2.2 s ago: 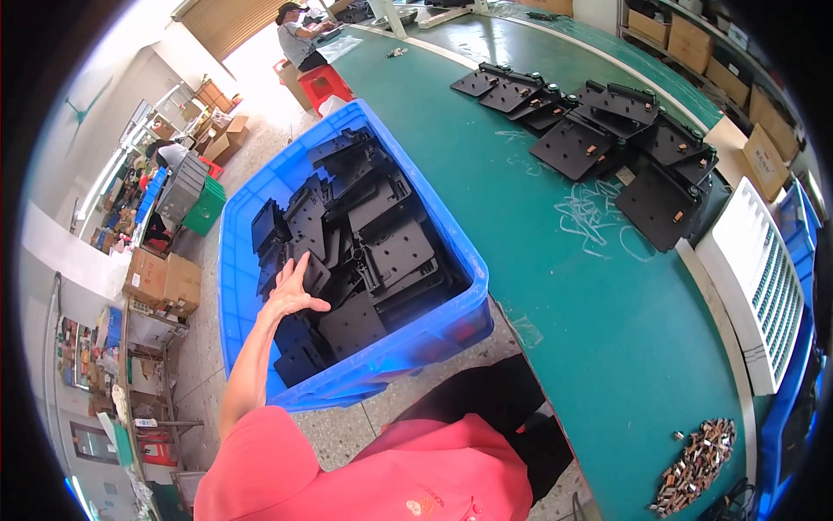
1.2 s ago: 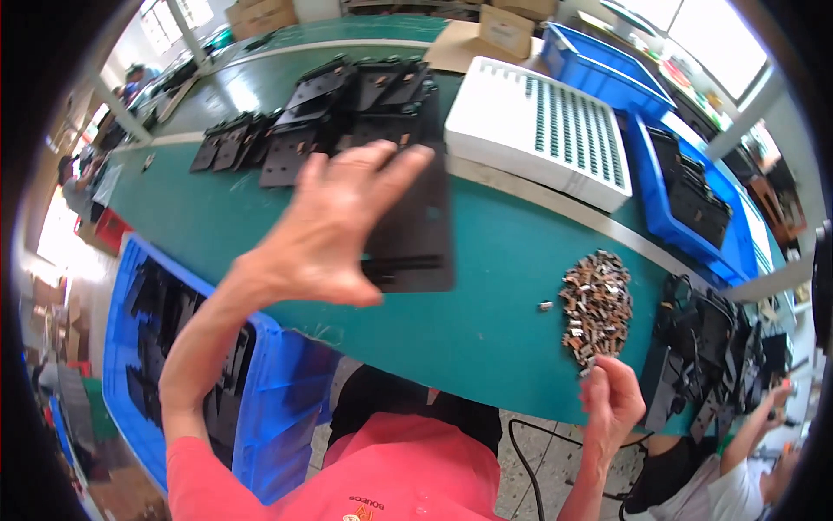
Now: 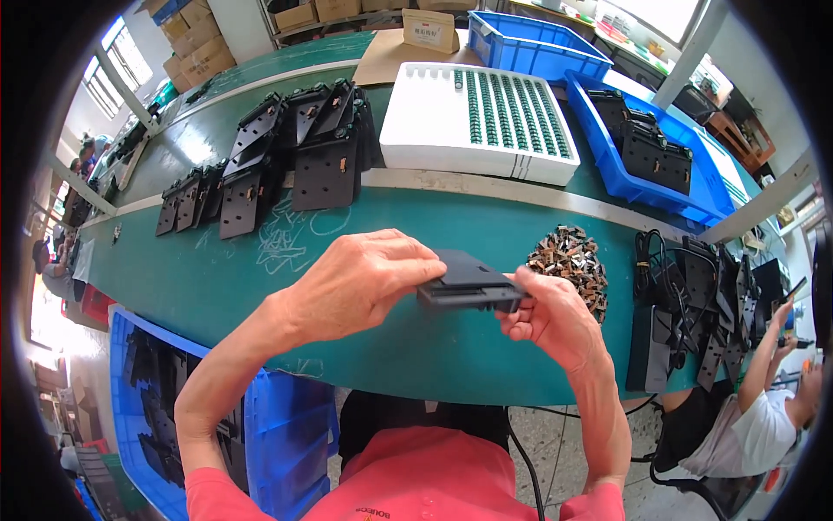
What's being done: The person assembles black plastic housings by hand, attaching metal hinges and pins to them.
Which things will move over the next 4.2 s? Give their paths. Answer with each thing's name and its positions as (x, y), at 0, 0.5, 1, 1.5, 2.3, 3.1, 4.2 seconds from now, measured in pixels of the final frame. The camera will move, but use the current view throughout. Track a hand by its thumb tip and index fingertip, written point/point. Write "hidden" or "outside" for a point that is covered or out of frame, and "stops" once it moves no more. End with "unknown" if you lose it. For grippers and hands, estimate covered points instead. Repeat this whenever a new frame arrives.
black plastic housing: (466, 280) (431, 258) (433, 250) (444, 257) (441, 259) (446, 281) (448, 298)
small round green component: (458, 85) (458, 85) (458, 85) (458, 85) hidden (467, 162) (481, 246)
left hand: (402, 295)/(440, 270) (402, 241)/(411, 242) (402, 231)/(389, 222) (432, 230)/(425, 210) (431, 239)/(425, 214) (440, 255)/(439, 231) (440, 269)/(439, 248)
right hand: (521, 273)/(498, 286) (475, 293)/(477, 281) (478, 276)/(484, 261) (506, 120)/(502, 118) (468, 85)/(464, 83) (470, 160)/(470, 157) (481, 246)/(487, 241)

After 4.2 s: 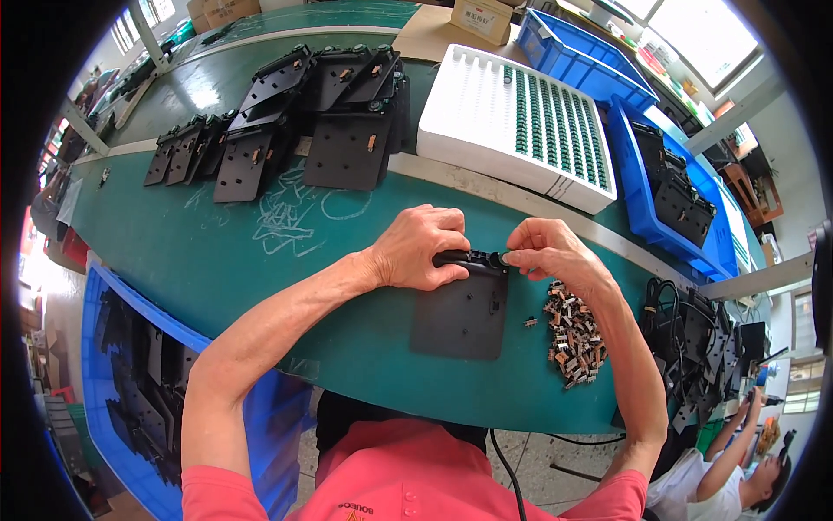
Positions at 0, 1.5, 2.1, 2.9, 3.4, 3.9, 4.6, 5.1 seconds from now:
right hand: (505, 261)/(511, 257) (515, 262)/(517, 259) (505, 262)/(501, 253) (518, 251)/(519, 248) (503, 262)/(496, 252) (507, 252)/(506, 249) (523, 283)/(518, 274) (502, 255)/(497, 250)

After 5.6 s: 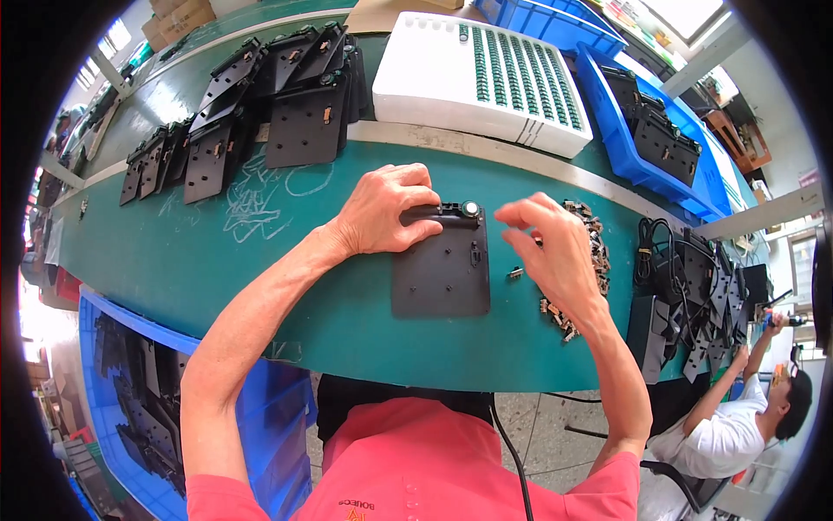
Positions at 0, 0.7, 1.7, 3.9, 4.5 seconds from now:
small copper-colored metal clip: (515, 274) (505, 265) (502, 257) (485, 260) (486, 247)
right hand: (508, 235)/(504, 222) (510, 272)/(507, 260) (503, 274)/(494, 247) (495, 274)/(486, 252) (501, 289)/(510, 250)

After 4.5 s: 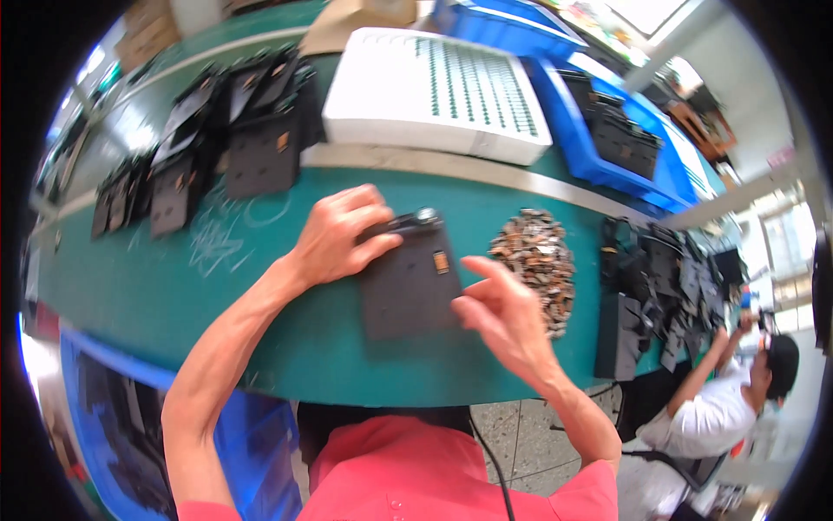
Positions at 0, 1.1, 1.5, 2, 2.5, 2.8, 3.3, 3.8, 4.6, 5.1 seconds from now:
black plastic housing: (407, 279) (665, 181) (665, 127) (620, 97) (611, 98) (605, 104) hidden hidden hidden hidden
small round green component: (427, 216) (684, 164) hidden hidden hidden hidden hidden hidden hidden hidden
small copper-colored metal clip: (441, 263) (689, 192) hidden hidden hidden hidden hidden hidden hidden hidden
left hand: (393, 243)/(382, 225) (383, 235)/(374, 211) (378, 254)/(373, 228) (369, 266)/(371, 238) (369, 267)/(373, 238) (373, 262)/(375, 236) (382, 255)/(381, 231) (388, 240)/(388, 222) (132, 460)/(119, 461) (95, 391)/(83, 380)
right hand: (461, 303)/(466, 264) (702, 218)/(698, 205) (687, 157)/(685, 154) (631, 105)/(638, 109) (615, 106)/(619, 109) (619, 98)/(620, 102) (636, 79)/(630, 65) (463, 394)/(443, 375) (433, 347)/(421, 336) (448, 338)/(440, 325)

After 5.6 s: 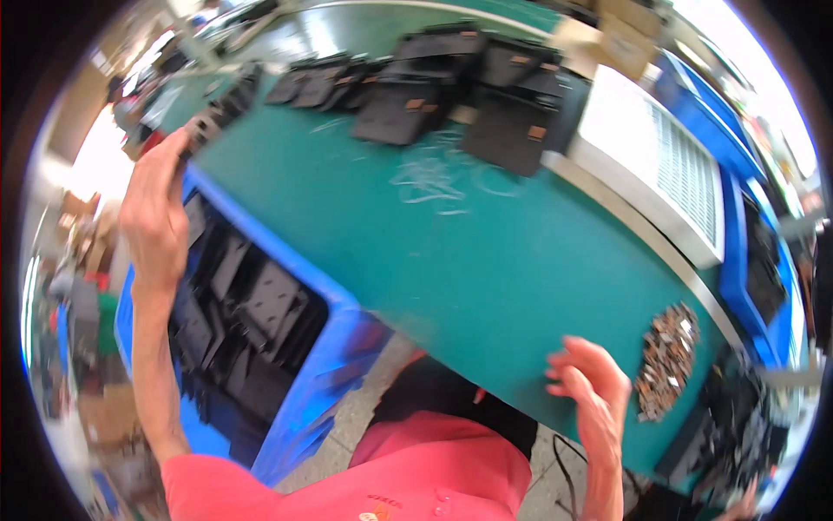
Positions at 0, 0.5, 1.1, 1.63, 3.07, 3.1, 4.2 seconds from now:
black plastic housing: (221, 112) (568, 318) (572, 310) (573, 321) (576, 314) stops
small round green component: (648, 116) (648, 116) (648, 116) (648, 116) (643, 222) (634, 245) (608, 289)
left hand: (178, 166)/(182, 134) (526, 389)/(565, 349) (551, 373)/(586, 322) (554, 387)/(583, 342) (557, 381)/(591, 332) stops
right hand: (564, 368)/(565, 340) (612, 342)/(616, 304) (624, 299)/(628, 279) (672, 132)/(668, 127) (654, 221)/(649, 223) (646, 242)/(641, 245) (616, 291)/(616, 291)

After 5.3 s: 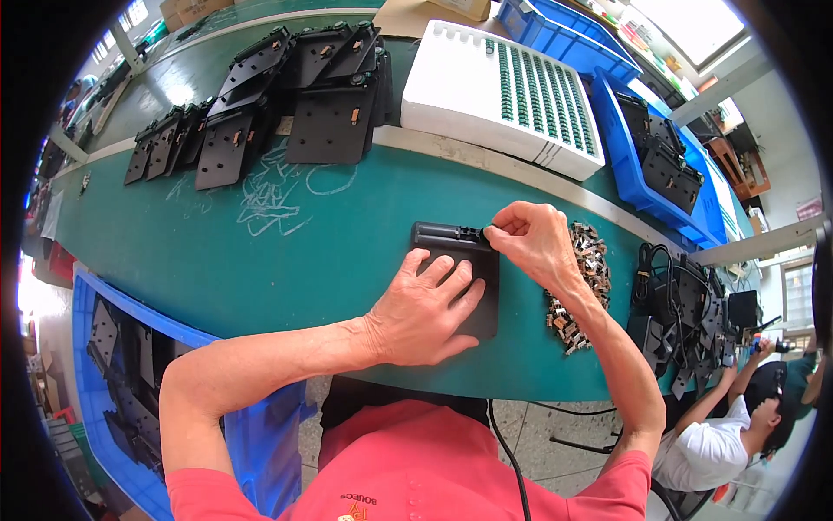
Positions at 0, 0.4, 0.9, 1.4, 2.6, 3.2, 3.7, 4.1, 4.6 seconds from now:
black plastic housing: (456, 276) (456, 276) (455, 276) (455, 276) (461, 274) (448, 271) (449, 266) (449, 266) (438, 271)
left hand: (466, 342)/(476, 285) (465, 342)/(475, 286) (466, 341)/(476, 284) (468, 341)/(475, 285) (459, 342)/(472, 285) (435, 327)/(454, 274) (443, 328)/(456, 274) (442, 328)/(456, 276) (436, 331)/(452, 276)
right hand: (492, 233)/(499, 228) (492, 236)/(495, 229) (496, 242)/(487, 227) (493, 240)/(492, 230) (505, 253)/(502, 240) (469, 318)/(474, 312) (471, 315)/(475, 308) (471, 317)/(474, 309) (465, 323)/(470, 314)

